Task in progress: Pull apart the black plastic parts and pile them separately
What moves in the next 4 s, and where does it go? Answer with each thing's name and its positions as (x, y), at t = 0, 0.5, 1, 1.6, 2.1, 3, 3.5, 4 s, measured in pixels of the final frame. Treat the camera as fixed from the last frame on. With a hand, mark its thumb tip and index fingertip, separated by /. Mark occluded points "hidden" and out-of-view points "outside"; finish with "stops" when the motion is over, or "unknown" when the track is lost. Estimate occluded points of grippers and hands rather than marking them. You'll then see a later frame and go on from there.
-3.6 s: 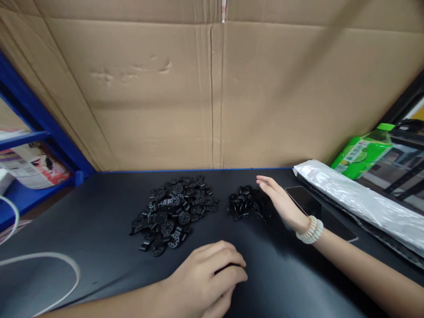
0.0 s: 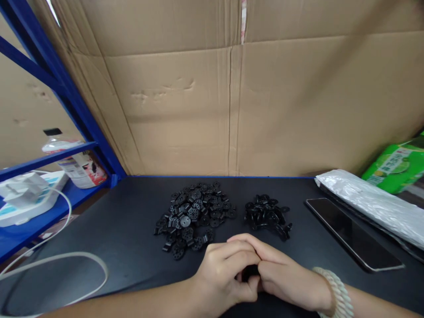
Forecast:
black round plastic clip: (252, 271) (254, 251) (267, 223) hidden hidden hidden hidden hidden
left hand: (250, 271)/(265, 269) (237, 252)/(250, 248) (239, 256)/(258, 251) (213, 238)/(214, 242) (246, 271)/(251, 269) (258, 281)/(265, 272) (253, 277)/(263, 271) (250, 276)/(259, 278)
right hand: (255, 279)/(229, 251) (263, 261)/(242, 227) (276, 234)/(267, 227) (280, 217)/(265, 210) (281, 216)/(270, 215) (256, 270)/(245, 268) (261, 284)/(239, 263) (266, 285)/(248, 264)

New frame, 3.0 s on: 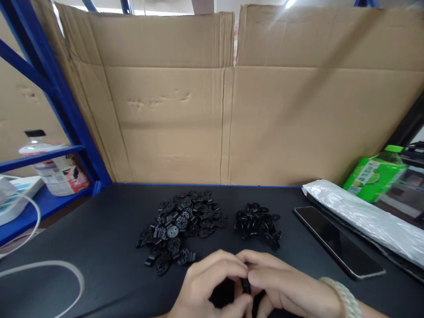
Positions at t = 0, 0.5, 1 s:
left hand: (246, 294)/(254, 282) (242, 291)/(252, 282) (239, 290)/(247, 291)
right hand: (244, 280)/(233, 281) (250, 299)/(227, 276) (256, 298)/(237, 276)

